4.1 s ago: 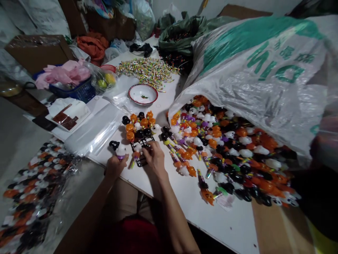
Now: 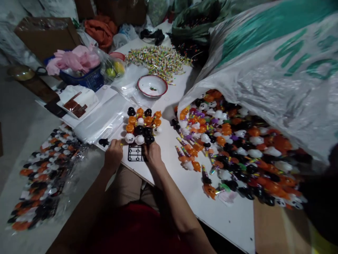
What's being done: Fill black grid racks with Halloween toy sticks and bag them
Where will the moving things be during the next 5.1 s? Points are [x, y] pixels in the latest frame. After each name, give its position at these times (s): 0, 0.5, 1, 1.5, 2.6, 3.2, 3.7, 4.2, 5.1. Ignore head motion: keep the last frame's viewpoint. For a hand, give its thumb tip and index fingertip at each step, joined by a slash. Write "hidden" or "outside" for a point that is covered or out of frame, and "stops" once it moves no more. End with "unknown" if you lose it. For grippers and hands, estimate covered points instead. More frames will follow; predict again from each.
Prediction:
black toy stick: [104, 143] [122, 144] [111, 142] [128, 147] [132, 143] stops
black toy stick: [175, 125] [179, 125] [180, 134] [169, 145] [160, 134] stops
white ghost toy stick: hidden hidden hidden [182, 138] [178, 137] [144, 145] hidden hidden hidden
left hand: [122, 145]/[123, 141] [114, 148]/[115, 144] [120, 152]/[119, 154] [131, 149]/[129, 149] [134, 147]/[124, 133] [147, 137]/[150, 131] [150, 144]/[151, 134] [159, 140]/[162, 128] [159, 136]/[163, 128]
right hand: [145, 144]/[145, 142] [182, 141]/[181, 138] [167, 139]/[168, 140] [158, 143]/[157, 144] [188, 144]/[189, 144] [143, 149]/[142, 146] [140, 149]/[140, 147] [182, 146]/[180, 147] [171, 149]/[172, 141]

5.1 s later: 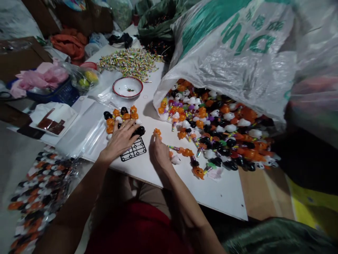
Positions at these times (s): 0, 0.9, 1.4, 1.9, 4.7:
black grid rack: [130, 143] [132, 142] [132, 142] [131, 143] [134, 134]
orange pumpkin toy stick: [157, 133] hidden hidden [138, 150] [137, 131]
left hand: [138, 132]/[141, 124] [124, 149]/[121, 152] [122, 149]/[120, 155] [122, 150]/[119, 156] [127, 139]/[126, 143]
right hand: [156, 142]/[156, 134] [146, 130]/[143, 124] [141, 121]/[142, 119] [144, 155]/[143, 153] [175, 125]/[177, 120]

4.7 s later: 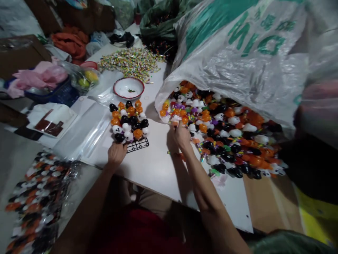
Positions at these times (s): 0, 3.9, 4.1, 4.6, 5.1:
white ghost toy stick: [175, 121] [117, 149] stops
orange pumpkin toy stick: hidden [159, 144] [151, 148] [138, 146] [136, 145]
left hand: [126, 143]/[124, 147] [125, 151]/[121, 151] stops
right hand: [175, 129]/[178, 123] [169, 143]/[164, 143] [146, 152]/[145, 151] [136, 150]/[134, 149] [173, 117]/[176, 116]

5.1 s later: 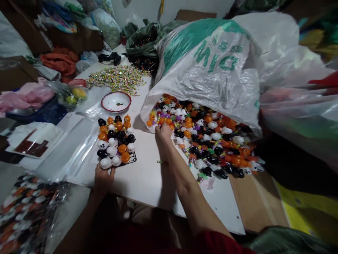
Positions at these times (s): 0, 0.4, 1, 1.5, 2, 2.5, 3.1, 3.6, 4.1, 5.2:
black grid rack: [119, 150] [119, 150] [121, 150] [144, 158] [142, 160] [134, 162] stops
black toy stick: [102, 153] [102, 153] [102, 153] [124, 167] [124, 168] hidden hidden [117, 170] stops
white skull toy stick: [102, 145] [102, 145] [102, 145] [123, 157] [123, 158] hidden hidden [115, 160] stops
black toy stick: [122, 141] [122, 141] [122, 141] [143, 153] [143, 156] hidden hidden [141, 156] stops
black toy stick: [130, 138] [130, 138] [130, 138] [151, 153] [151, 153] hidden hidden [151, 154] stops
white ghost toy stick: [112, 151] [112, 151] [112, 151] [134, 164] [134, 166] [132, 167] [128, 168] stops
orange pumpkin toy stick: [123, 148] [123, 148] [123, 148] [146, 163] [145, 165] [143, 166] [140, 167] stops
white ghost toy stick: [131, 147] [131, 147] [131, 147] [153, 162] [154, 163] [152, 164] [148, 165] stops
white ghost toy stick: [106, 163] [106, 163] [106, 163] [127, 178] [128, 179] [125, 180] [120, 182] stops
white ghost toy stick: [116, 161] [116, 161] [116, 161] [138, 176] [138, 177] [135, 178] [132, 180] stops
orange pumpkin toy stick: [125, 157] [125, 157] [125, 157] [150, 172] [149, 175] [146, 176] [142, 178] stops
orange pumpkin toy stick: [161, 123] [143, 154] [135, 157] [160, 171] [159, 174] [156, 175] [151, 178] stops
small white paper label: hidden hidden hidden [94, 158] [107, 166] [129, 177] [131, 147] [129, 143] stops
clear plastic bag: hidden hidden hidden hidden hidden hidden hidden [1, 159] [1, 159] outside
left hand: [113, 165]/[112, 166] [113, 165]/[112, 164] [111, 165]/[112, 164] [97, 159]/[99, 153] [97, 171]/[103, 171] [131, 165]/[128, 144] [117, 140]/[119, 125] [80, 143]/[82, 145] unknown
right hand: [159, 125]/[163, 124] [135, 159]/[138, 162] [133, 162]/[133, 163] [153, 167]/[155, 165] [149, 169]/[152, 170] [128, 165]/[129, 165] [126, 141]/[133, 145] [147, 145]/[151, 143] [109, 147]/[113, 146] [109, 160]/[117, 165]

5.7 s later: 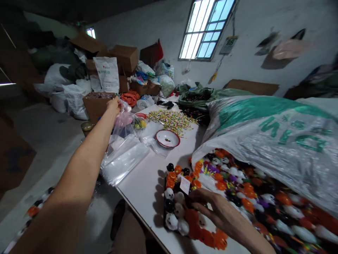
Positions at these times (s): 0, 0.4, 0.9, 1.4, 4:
black grid rack: [181, 203] [181, 203] [181, 203] [181, 203] outside
black toy stick: [169, 205] [169, 205] [169, 205] [169, 205] outside
white skull toy stick: [169, 193] [169, 193] [169, 193] [169, 193] [154, 252]
black toy stick: [201, 208] [201, 208] [201, 208] [201, 208] outside
white ghost toy stick: [179, 210] [179, 210] [179, 210] [179, 210] outside
orange pumpkin toy stick: [191, 216] [191, 216] [191, 216] [191, 216] outside
white ghost toy stick: [203, 221] [203, 221] [203, 221] [203, 221] outside
white ghost toy stick: [172, 222] [172, 222] [172, 222] [172, 222] outside
white ghost toy stick: [183, 227] [183, 227] [183, 227] [183, 227] outside
orange pumpkin toy stick: [195, 232] [195, 232] [195, 232] [195, 232] outside
orange pumpkin toy stick: [208, 238] [208, 238] [208, 238] [208, 238] outside
small white paper label: [185, 185] [185, 185] [185, 185] [185, 185] [179, 251]
clear plastic bag: [120, 131] [176, 169] [159, 175] [182, 157] [171, 202]
left hand: [124, 94]/[125, 99] [173, 153]/[165, 151] [142, 163]/[147, 158] [159, 125]/[161, 124] [153, 236]/[151, 243]
right hand: [193, 200]/[193, 204] [173, 151]/[177, 143] [153, 148]/[151, 149] [195, 136]/[196, 137] outside

